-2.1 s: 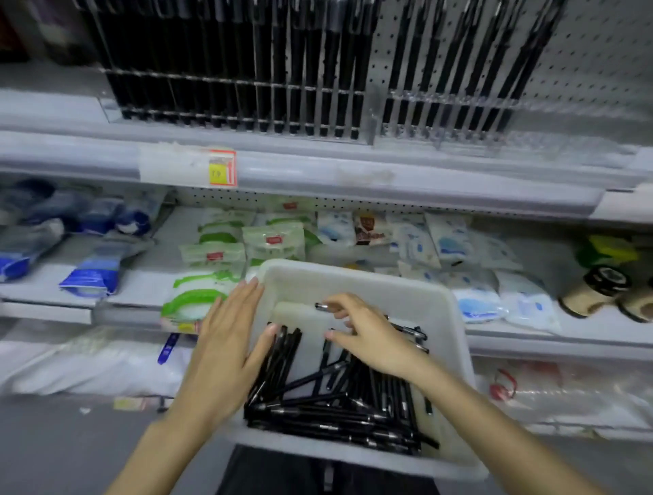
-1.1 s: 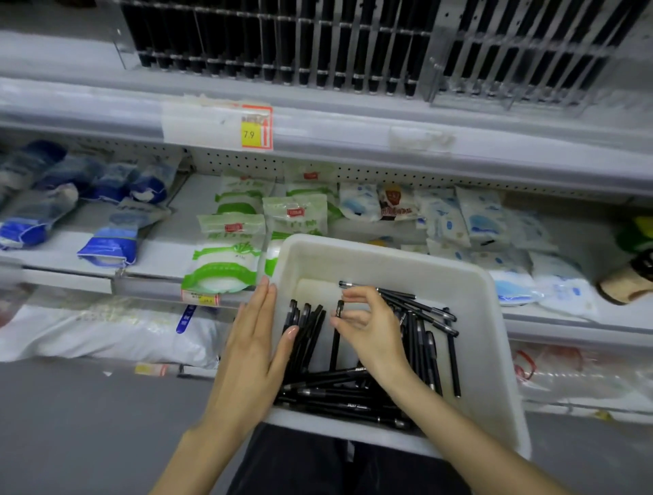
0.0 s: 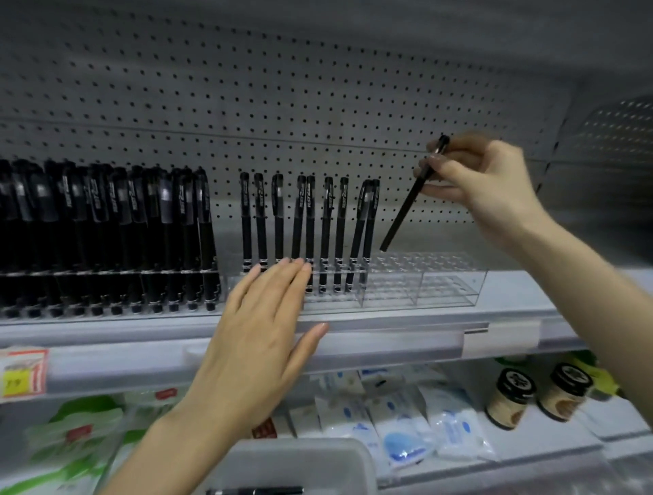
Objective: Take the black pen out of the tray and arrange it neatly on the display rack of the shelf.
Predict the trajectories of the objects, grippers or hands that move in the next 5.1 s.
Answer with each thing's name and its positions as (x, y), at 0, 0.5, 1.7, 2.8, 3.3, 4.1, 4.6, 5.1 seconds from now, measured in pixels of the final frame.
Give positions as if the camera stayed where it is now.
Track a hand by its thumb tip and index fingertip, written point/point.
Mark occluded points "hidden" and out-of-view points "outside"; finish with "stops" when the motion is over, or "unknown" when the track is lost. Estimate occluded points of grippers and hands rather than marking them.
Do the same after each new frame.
black pen: (414, 194) (387, 235) (390, 242) stops
black pen: hidden hidden hidden outside outside outside (360, 374) (436, 189)
left hand: (325, 317)/(305, 268) (325, 318)/(303, 269) outside/(149, 486) outside outside outside (257, 385)/(261, 308) (350, 310)/(335, 274)
right hand: (431, 159)/(430, 148) (388, 206)/(389, 196) outside/(206, 475) outside outside outside (399, 370)/(397, 322) (460, 158)/(487, 129)

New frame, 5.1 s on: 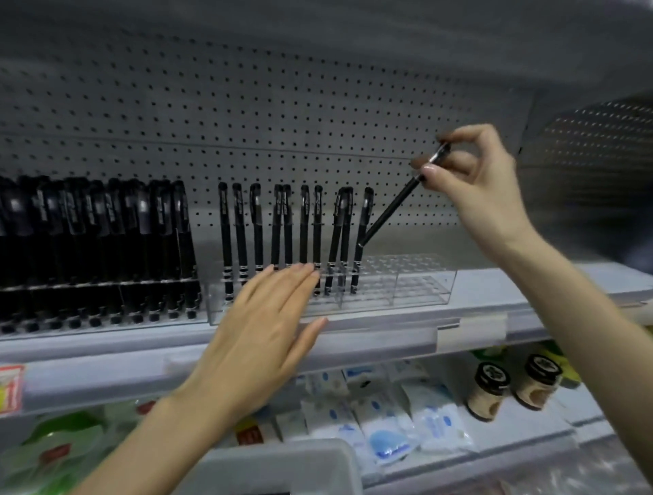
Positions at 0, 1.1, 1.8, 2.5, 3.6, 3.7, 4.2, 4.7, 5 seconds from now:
black pen: (405, 194) (375, 240) stops
black pen: hidden hidden outside outside outside outside (397, 300) (434, 192) (410, 208)
left hand: (327, 310)/(313, 277) (324, 317)/(315, 275) (227, 404)/(228, 333) outside outside outside (316, 340)/(311, 279) (342, 317)/(327, 278) (338, 321)/(327, 274)
right hand: (424, 166)/(446, 140) (373, 220)/(370, 192) (246, 366)/(259, 311) outside outside outside (423, 291)/(435, 287) (444, 167)/(451, 162) (418, 187)/(420, 181)

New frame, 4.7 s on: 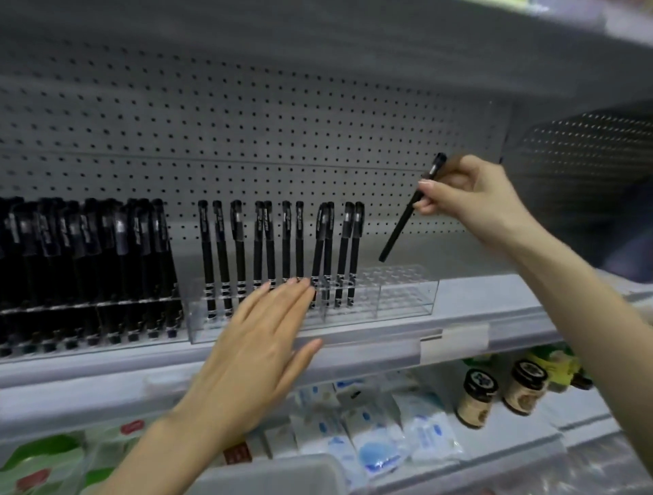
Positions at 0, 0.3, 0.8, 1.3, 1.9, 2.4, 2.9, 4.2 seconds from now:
black pen: (412, 207) (390, 222) (368, 253) (366, 246) stops
black pen: hidden hidden hidden hidden outside outside outside (441, 225)
left hand: (323, 333)/(309, 293) (320, 337)/(310, 289) (317, 336)/(308, 289) (239, 407)/(232, 342) outside outside outside (385, 320)/(366, 281)
right hand: (422, 183)/(428, 177) (397, 201)/(400, 195) (365, 235)/(374, 230) (285, 365)/(300, 344) outside outside outside (472, 177)/(480, 158)

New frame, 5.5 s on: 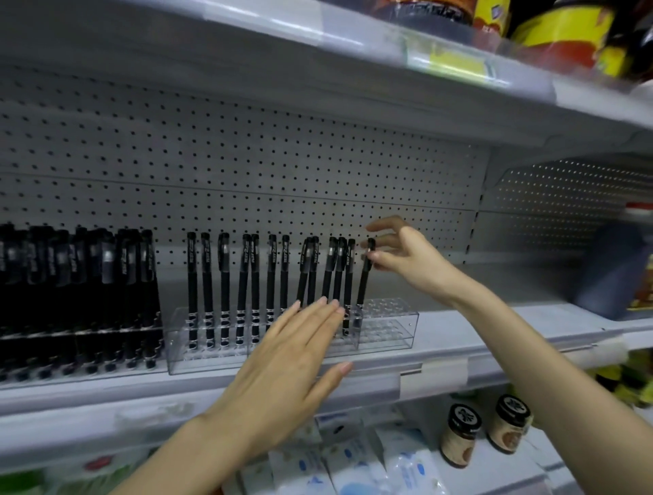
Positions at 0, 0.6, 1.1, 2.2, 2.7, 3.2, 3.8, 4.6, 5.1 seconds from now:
black pen: hidden outside outside outside (282, 482) (408, 256) (381, 276) (375, 285) (375, 284)
left hand: (350, 358)/(338, 324) outside outside outside (230, 442)/(240, 355) (345, 362)/(333, 329) (346, 357)/(335, 322) (345, 359)/(338, 323) (292, 383)/(292, 325)
right hand: (370, 253)/(366, 233) outside outside outside (315, 375)/(329, 340) (427, 222)/(430, 199) (388, 243)/(376, 210) (379, 263)/(362, 216) (309, 310)/(289, 228)

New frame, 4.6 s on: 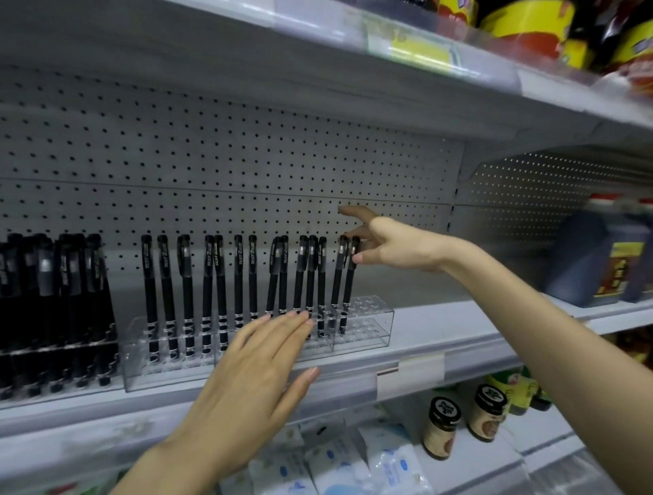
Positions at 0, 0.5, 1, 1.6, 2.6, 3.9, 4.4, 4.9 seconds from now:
black pen: hidden hidden hidden outside outside (398, 267) (377, 260) (362, 281)
left hand: (318, 363)/(311, 324) (262, 392)/(262, 330) outside outside outside (332, 356)/(320, 322) (335, 361)/(320, 319) (333, 364)/(321, 317)
right hand: (353, 261)/(335, 212) (275, 314)/(251, 227) outside outside outside (391, 241)/(411, 208) (365, 246)/(392, 217) (355, 271)/(353, 225)

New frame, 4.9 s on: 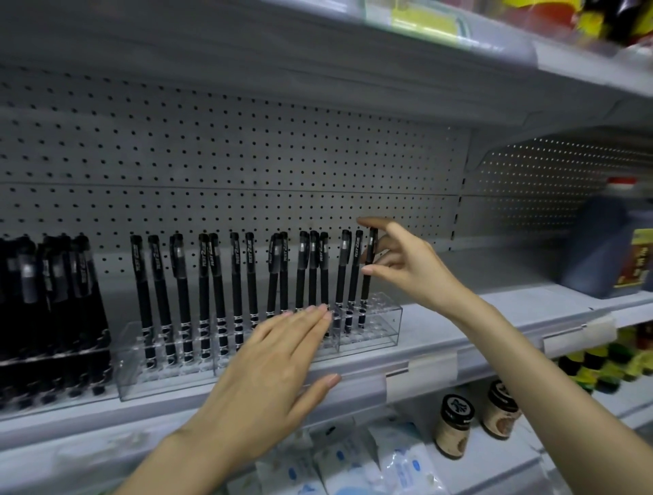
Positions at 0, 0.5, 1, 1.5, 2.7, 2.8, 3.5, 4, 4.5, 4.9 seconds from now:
black pen: hidden hidden hidden outside outside outside (420, 239) (399, 247) (377, 279) (371, 283)
left hand: (339, 367)/(325, 317) (334, 361)/(320, 314) outside/(165, 483) outside outside outside (295, 369)/(282, 321) (299, 371)/(287, 322) (299, 368)/(286, 322) (293, 385)/(287, 320)
right hand: (359, 268)/(356, 219) (361, 283)/(361, 220) outside/(224, 415) outside outside outside (447, 210)/(452, 183) (419, 217)/(418, 198) (380, 251)/(374, 227) (380, 256)/(374, 214)

